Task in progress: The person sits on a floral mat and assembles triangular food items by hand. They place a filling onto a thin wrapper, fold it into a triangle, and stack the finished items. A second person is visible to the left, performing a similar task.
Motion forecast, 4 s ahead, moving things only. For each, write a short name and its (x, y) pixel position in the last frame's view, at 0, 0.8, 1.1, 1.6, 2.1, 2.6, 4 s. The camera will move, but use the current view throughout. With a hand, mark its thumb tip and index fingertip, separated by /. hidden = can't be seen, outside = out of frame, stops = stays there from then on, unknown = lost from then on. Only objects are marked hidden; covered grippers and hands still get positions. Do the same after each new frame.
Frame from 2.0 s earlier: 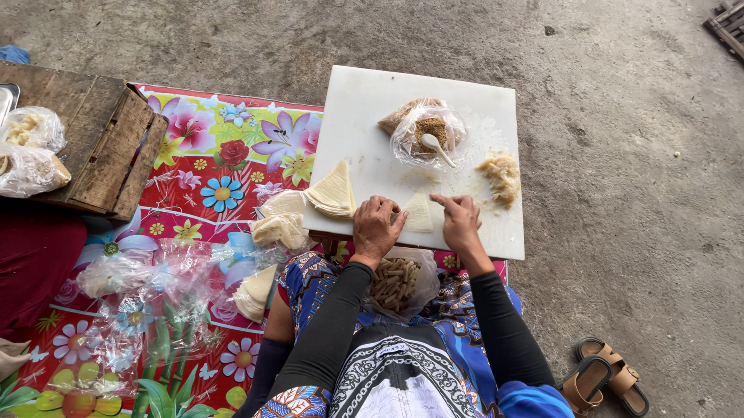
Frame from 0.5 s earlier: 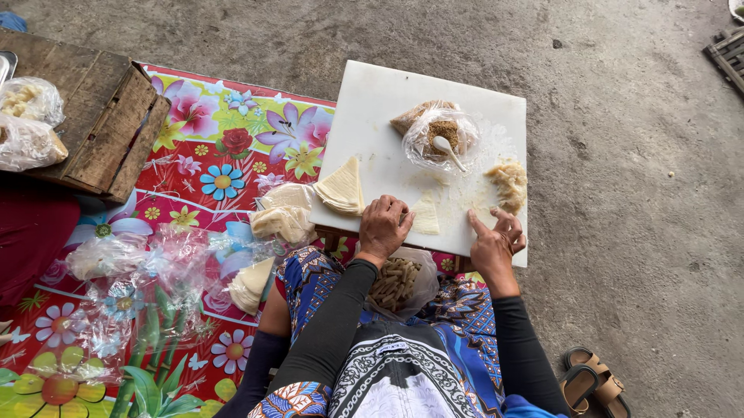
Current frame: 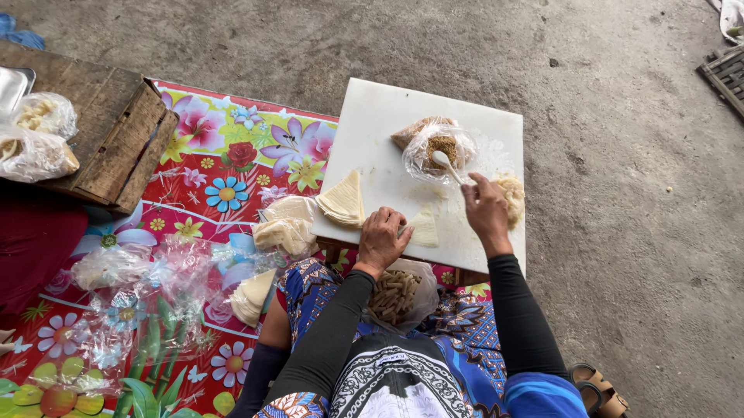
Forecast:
white plastic spoon: (448, 166) (452, 162) (453, 164) (434, 228) (433, 223) (451, 165) (450, 166)
left hand: (411, 229)/(402, 223) (409, 228)/(402, 224) (407, 233)/(398, 223) (407, 231)/(398, 226) (406, 227)/(399, 224) (398, 229)/(395, 222) (418, 230)/(418, 219)
right hand: (464, 188)/(469, 177) (470, 173)/(468, 171) (475, 182)/(471, 180) (459, 240)/(458, 233) (462, 245)/(455, 233) (462, 180)/(461, 170) (434, 237)/(433, 230)

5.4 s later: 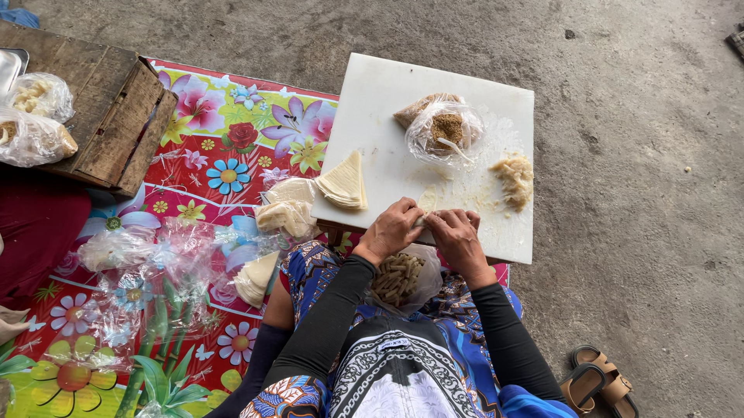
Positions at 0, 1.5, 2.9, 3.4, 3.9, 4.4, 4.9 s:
thin triangular pastry wrapper: (423, 222) (425, 208) (424, 201) (427, 195) (427, 197) (427, 205) (429, 193)
left hand: (422, 226)/(420, 213) (420, 212)/(418, 206) (420, 196)/(416, 194) (423, 196)/(419, 192) (422, 199)/(420, 192) (422, 207)/(419, 201) (427, 180)/(416, 160)
right hand: (431, 227)/(428, 219) (427, 211)/(428, 210) (431, 203)/(430, 200) (431, 200)/(432, 198) (432, 201)/(432, 196) (440, 226)/(434, 203) (454, 200)/(446, 171)

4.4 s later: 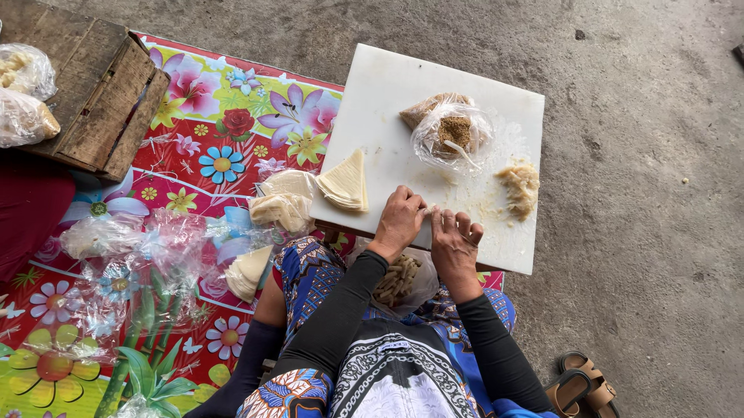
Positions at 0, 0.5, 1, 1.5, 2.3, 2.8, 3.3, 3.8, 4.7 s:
left hand: (425, 211)/(422, 204) (431, 183)/(422, 163) (400, 192)/(402, 183) (334, 182)/(317, 167) (359, 197)/(349, 187) (359, 204)/(349, 186) (350, 197)/(349, 187) (346, 193)/(348, 187) (355, 187)/(351, 181)
right hand: (443, 232)/(438, 207) (457, 205)/(450, 175) (440, 213)/(439, 206) (419, 258)/(417, 249) (424, 264)/(422, 255) (423, 264)/(421, 255) (494, 225)/(494, 218) (499, 223)/(501, 217) (501, 223)/(502, 218)

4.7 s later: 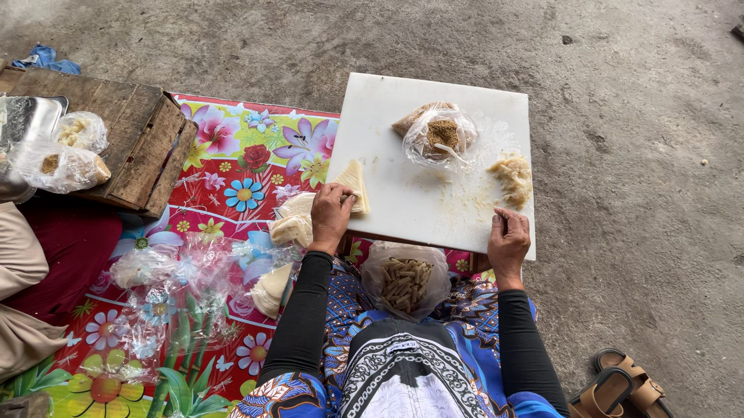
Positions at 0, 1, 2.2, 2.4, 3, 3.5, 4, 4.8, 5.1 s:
thin triangular pastry wrapper: hidden hidden (352, 186) (352, 187) (348, 185) (325, 160) (427, 206) (415, 208) (407, 206)
left hand: (354, 197)/(350, 192) (356, 198)/(351, 193) (338, 184)/(337, 187) (353, 191)/(348, 191) (343, 188)/(340, 188) (328, 169)/(328, 170) (433, 228)/(430, 218) (405, 207)/(396, 199) (397, 204)/(388, 200)

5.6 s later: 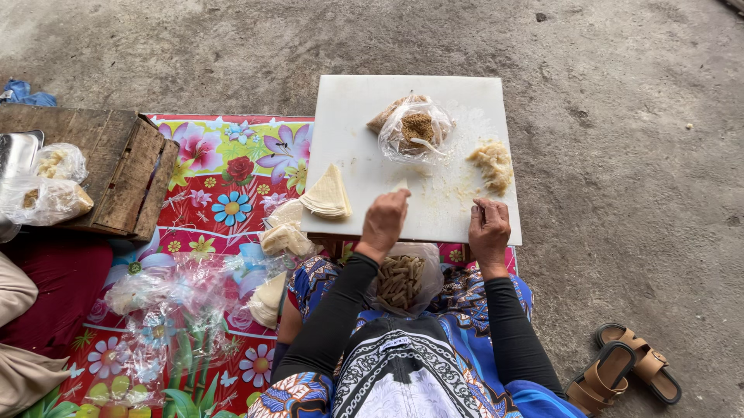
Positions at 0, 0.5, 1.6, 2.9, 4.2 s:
thin triangular pastry wrapper: (400, 189) (400, 212) stops
left hand: (406, 200)/(406, 192) (398, 215)/(382, 206) (396, 214)/(387, 202) (395, 214)/(388, 203) (396, 219)/(387, 208)
right hand: (476, 207)/(477, 201) (471, 204)/(460, 183) (479, 188)/(471, 175) (422, 202)/(402, 188) (438, 158)/(435, 152)

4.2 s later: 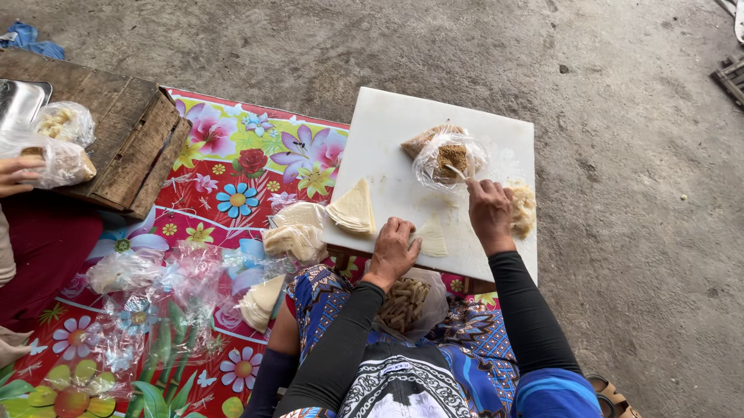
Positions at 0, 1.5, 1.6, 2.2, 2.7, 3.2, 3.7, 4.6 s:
white plastic spoon: (457, 172) (444, 238) (443, 238) (465, 171) stops
left hand: (420, 241)/(413, 229) (403, 241)/(407, 227) (404, 240)/(407, 228) (415, 242)/(404, 234) (414, 237)/(407, 232) (419, 240)/(417, 222) (422, 239)/(422, 224) (426, 245)/(437, 238)
right hand: (471, 188)/(470, 181) (471, 255)/(462, 244) (470, 258)/(459, 245) (482, 190)/(481, 178) (447, 255)/(451, 247) (445, 256)/(454, 246) (445, 256)/(451, 245) (448, 249)/(449, 244)

